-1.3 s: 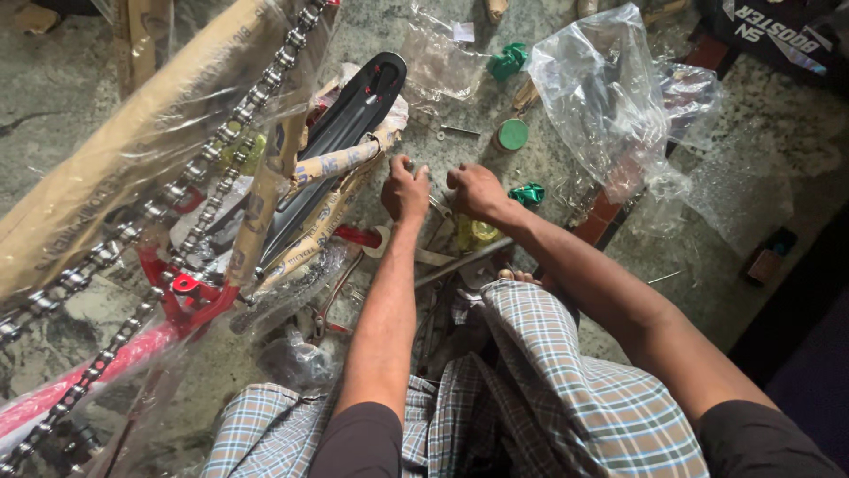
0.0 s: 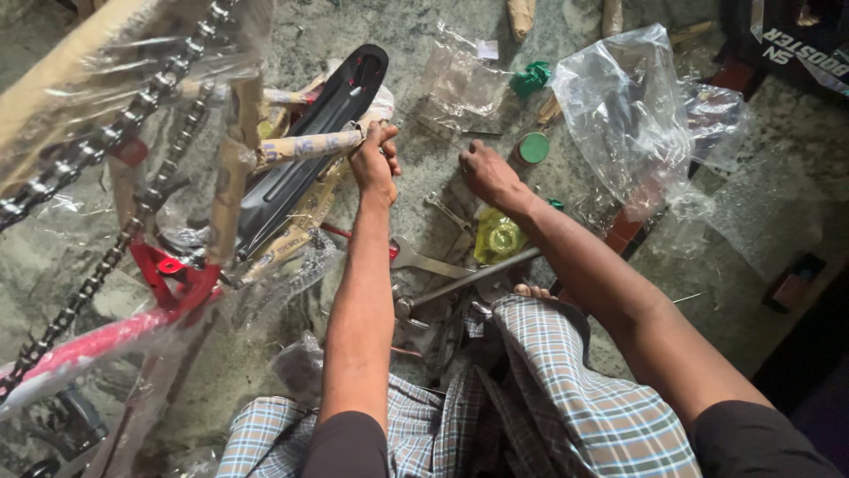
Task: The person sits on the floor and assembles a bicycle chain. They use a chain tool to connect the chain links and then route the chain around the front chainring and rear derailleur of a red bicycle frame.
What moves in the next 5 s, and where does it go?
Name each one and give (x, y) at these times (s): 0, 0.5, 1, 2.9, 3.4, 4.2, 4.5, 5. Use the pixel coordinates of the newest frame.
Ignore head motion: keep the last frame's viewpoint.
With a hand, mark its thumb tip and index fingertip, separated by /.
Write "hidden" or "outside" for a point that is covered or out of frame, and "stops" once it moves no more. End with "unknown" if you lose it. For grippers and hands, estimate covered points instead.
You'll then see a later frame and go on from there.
black plastic chain guard: (793, 50) (793, 50) (793, 50) hidden (376, 318) (244, 470) (248, 467) outside
left hand: (375, 125)/(395, 133) (404, 181)/(421, 191) (425, 212)/(436, 221) (454, 164)/(463, 182) (333, 318)/(378, 302) (272, 437)/(263, 427) (272, 448)/(264, 435) outside
right hand: (465, 169)/(466, 165) (436, 174)/(431, 174) (439, 165)/(442, 166) outside (395, 361)/(402, 316) (235, 292)/(129, 301) (204, 224)/(170, 205) (297, 312)/(251, 288)

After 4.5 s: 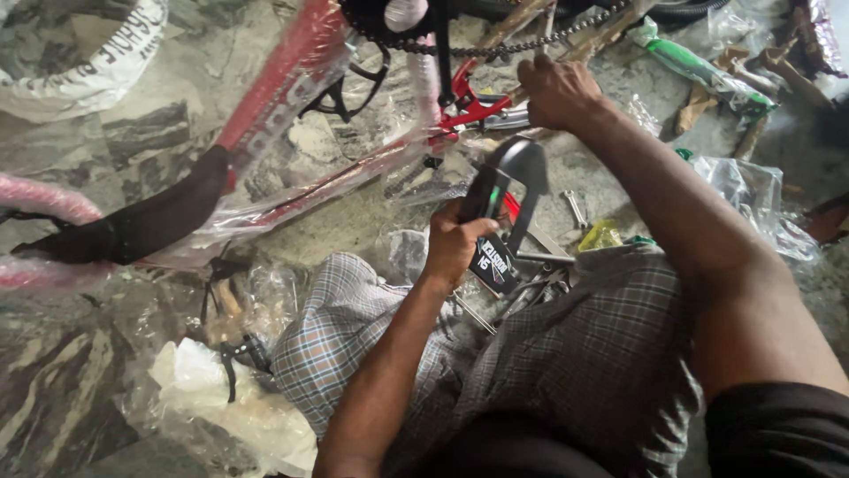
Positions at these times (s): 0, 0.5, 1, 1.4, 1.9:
black plastic chain guard: (504, 206) (540, 210) (519, 134) (475, 124) (467, 78)
left hand: (493, 223)/(493, 212) (465, 238)/(468, 217) (424, 196)/(427, 168) (379, 165)/(392, 153) (382, 142)/(417, 140)
right hand: (535, 94)/(532, 73) (562, 161)/(540, 135) (603, 163)/(592, 158) (559, 159)/(561, 149) (551, 96)/(554, 90)

